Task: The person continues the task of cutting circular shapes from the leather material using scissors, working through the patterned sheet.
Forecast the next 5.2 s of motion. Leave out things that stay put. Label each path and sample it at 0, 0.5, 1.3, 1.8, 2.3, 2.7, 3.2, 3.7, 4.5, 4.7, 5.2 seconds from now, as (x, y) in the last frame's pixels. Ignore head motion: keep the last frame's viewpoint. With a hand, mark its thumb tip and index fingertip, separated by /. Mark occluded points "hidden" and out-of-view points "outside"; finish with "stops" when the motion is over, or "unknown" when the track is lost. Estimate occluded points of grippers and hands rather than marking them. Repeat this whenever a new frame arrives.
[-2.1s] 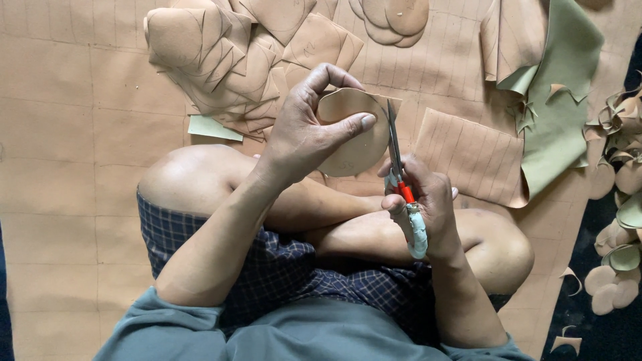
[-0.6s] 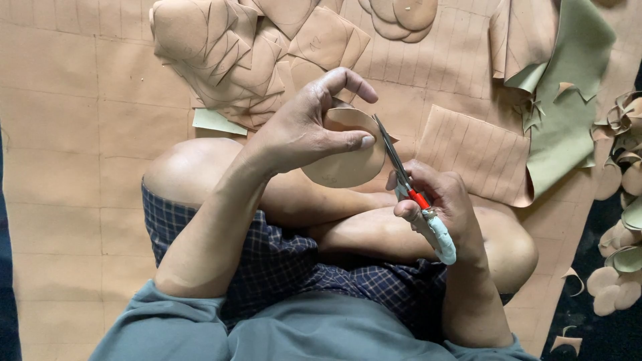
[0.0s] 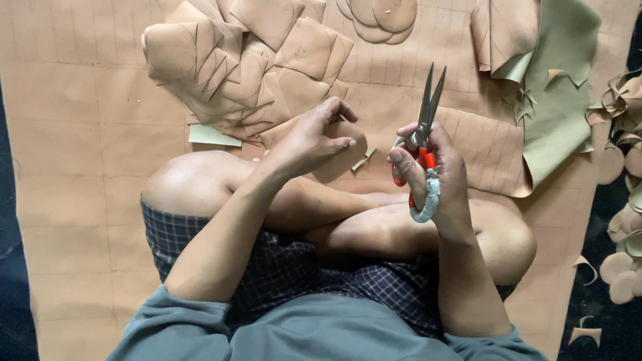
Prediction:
red-handled scissors: (423, 142) (455, 129) (406, 141) (443, 147) (470, 145) (459, 145) (427, 161) (422, 160) (424, 168) (421, 174) (411, 181)
round tan leather piece: (337, 150) (356, 26) stops
tan leather piece with traced circle: (297, 92) (297, 92) (347, 139) (389, 162) (408, 126) (403, 121) (395, 116) (392, 117) (388, 123) (380, 127) (362, 146)
left hand: (350, 139)/(353, 115) (300, 113)/(300, 91) (340, 140)/(342, 135) (327, 122)/(323, 101) (406, 154)/(404, 119) (396, 130)/(399, 105) (390, 127)/(392, 105) (385, 133)/(390, 106) (375, 139)/(387, 113) (368, 141)/(383, 110) (349, 150)/(373, 127)
right hand: (393, 148)/(400, 135) (424, 126)/(431, 117) (380, 145)/(391, 119) (402, 156)/(419, 136) (428, 144)/(452, 129) (431, 147)/(445, 125) (416, 182)/(412, 162) (405, 179)/(409, 154) (409, 189)/(408, 172) (406, 201)/(402, 173) (393, 210)/(392, 177)

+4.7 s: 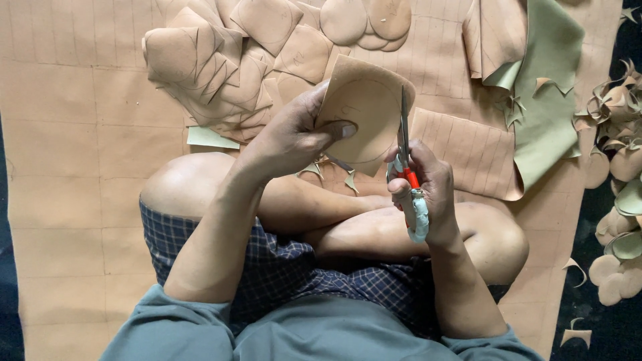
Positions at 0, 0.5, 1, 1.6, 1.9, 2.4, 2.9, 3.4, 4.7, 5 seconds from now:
red-handled scissors: (405, 163) (396, 170) (393, 177) (399, 163) (405, 163) (403, 167) (400, 170) (396, 173) (390, 182) (392, 185)
tan leather piece with traced circle: (365, 114) (351, 132) (343, 138) (366, 101) (374, 110) (368, 114) (360, 119) (351, 124) (334, 148) (331, 148)
left hand: (354, 131)/(368, 99) (337, 139)/(359, 116) (325, 142)/(356, 111) (371, 116)/(348, 93) (379, 124)/(368, 97) (368, 130)/(363, 97) (364, 123)/(353, 101) (362, 120)/(349, 110) (354, 134)/(348, 140) (356, 131)/(352, 143)
right hand: (390, 188)/(389, 164) (378, 197)/(379, 168) (374, 202)/(379, 176) (387, 173)/(383, 161) (394, 175)/(387, 159) (387, 176)/(386, 166) (384, 178)/(383, 171) (383, 188)/(381, 176) (377, 202)/(378, 186) (373, 196)/(380, 191)

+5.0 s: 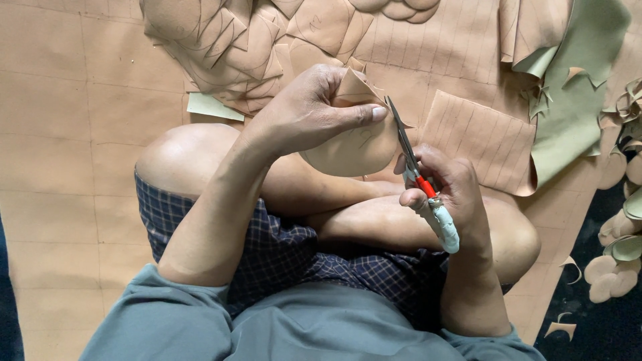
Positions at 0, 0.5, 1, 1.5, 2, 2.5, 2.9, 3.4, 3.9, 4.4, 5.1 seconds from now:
red-handled scissors: (416, 173) (414, 180) (415, 180) (472, 141) (460, 136) (427, 141) (422, 145) (420, 142) (426, 146) (433, 150) (434, 161)
tan leather piece with traced circle: (354, 128) (343, 136) (343, 142) (406, 134) (416, 91) (385, 65) (387, 66) (390, 80) (396, 76) (396, 81) (391, 91)
left hand: (385, 110)/(378, 123) (372, 117)/(363, 126) (368, 135)/(364, 135) (397, 129)/(406, 111) (409, 105)/(406, 97) (398, 83)/(384, 68) (396, 89)/(385, 62) (404, 91)/(388, 75) (403, 96)/(388, 70) (406, 103)/(398, 77) (398, 114)/(399, 83)
right hand: (396, 184)/(400, 178) (392, 191)/(400, 190) (391, 194)/(395, 178) (430, 146)/(449, 131) (423, 133)/(436, 135) (420, 155)/(405, 133) (414, 166)/(401, 129) (400, 159)/(402, 131) (412, 168)/(401, 139) (418, 172)/(407, 144) (414, 185)/(412, 152)

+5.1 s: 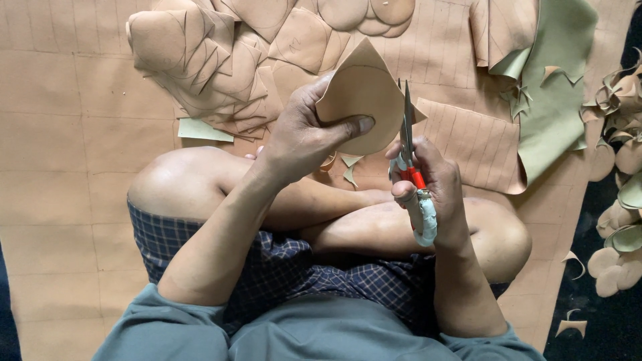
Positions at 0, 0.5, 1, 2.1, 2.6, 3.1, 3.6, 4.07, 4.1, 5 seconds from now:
red-handled scissors: (410, 164) (415, 170) (428, 148) (393, 160) (394, 164) (392, 169) (391, 171) (389, 175) (389, 174) (393, 180)
tan leather piece with traced circle: (362, 102) (360, 106) (378, 154) (357, 113) (352, 113) (345, 116) (342, 124) (337, 131) (337, 131) (332, 144)
left hand: (372, 123)/(368, 94) (369, 128)/(368, 84) (372, 169)/(380, 136) (373, 108)/(349, 97) (369, 111)/(346, 93) (366, 112)/(347, 94) (365, 123)/(348, 106) (362, 134)/(349, 116) (362, 134)/(349, 116) (357, 142)/(344, 128)
right hand: (392, 189)/(391, 157) (398, 190)/(395, 169) (392, 160)/(406, 144) (373, 171)/(381, 163) (380, 172)/(376, 163) (379, 182)/(377, 173) (378, 185)/(377, 175) (375, 189)/(375, 176) (374, 188)/(375, 176) (375, 193)/(381, 186)

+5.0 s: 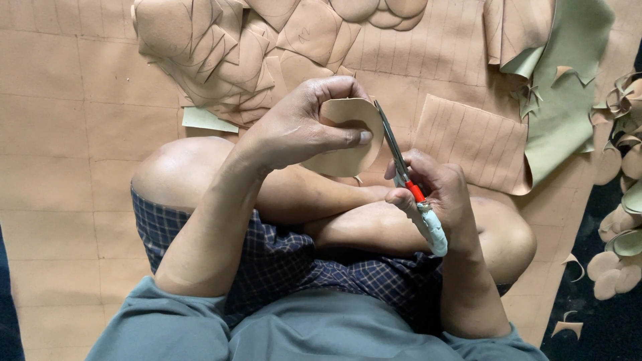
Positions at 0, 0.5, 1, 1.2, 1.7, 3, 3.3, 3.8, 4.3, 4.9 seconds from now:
red-handled scissors: (405, 178) (406, 178) (414, 158) (419, 156) (473, 149) (409, 157) (440, 145) (444, 146) (413, 158) (414, 165)
tan leather piece with traced circle: (345, 138) (344, 140) (288, 44) (194, 21) outside outside stops
tan leather square with traced circle: (310, 30) (310, 30) (310, 30) (310, 30) (310, 30) (374, 140) (382, 140) (377, 117) (367, 121) (366, 123)
left hand: (370, 137)/(358, 123) (367, 144)/(368, 123) (294, 31)/(278, 5) (207, 19)/(183, 11) outside (377, 169)/(376, 143) (383, 142)/(373, 121) (387, 120)/(385, 102) (381, 121)/(379, 104) (374, 123)/(370, 121)
right hand: (387, 191)/(391, 183) (381, 183)/(387, 174) (388, 160)/(397, 156) (392, 156)/(400, 155) (446, 144)/(451, 144) (391, 163)/(396, 143) (414, 143)/(417, 150) (430, 150)/(424, 135) (395, 173)/(393, 150) (394, 179)/(396, 165)

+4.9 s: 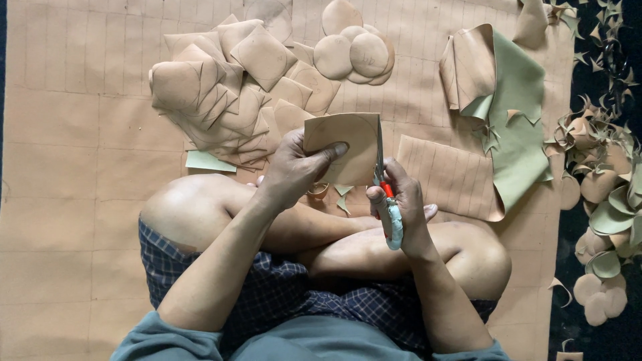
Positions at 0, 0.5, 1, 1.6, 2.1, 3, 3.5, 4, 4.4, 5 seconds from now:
red-handled scissors: (382, 178) (379, 187) (376, 193) (374, 199) (375, 203) (409, 168) (371, 178) (373, 181) (373, 184) (376, 190)
tan leather square with traced circle: (343, 149) (339, 156) (332, 160) (328, 173) (324, 180) (357, 156) (336, 140) stops
left hand: (347, 145)/(344, 144) (340, 154)/(343, 143) (329, 165)/(333, 153) (324, 177)/(331, 167) (322, 182)/(332, 174) (348, 153)/(352, 137) (348, 139)/(340, 132) (343, 144)/(335, 137) (346, 146)/(337, 137) (342, 152)/(337, 143)
right hand: (366, 188)/(369, 181) (364, 201)/(368, 184) (359, 211)/(362, 193) (357, 220)/(363, 198) (359, 226)/(365, 204) (372, 174)/(386, 164) (360, 193)/(359, 178) (360, 197)/(359, 180) (359, 200)/(358, 182) (361, 204)/(361, 189)

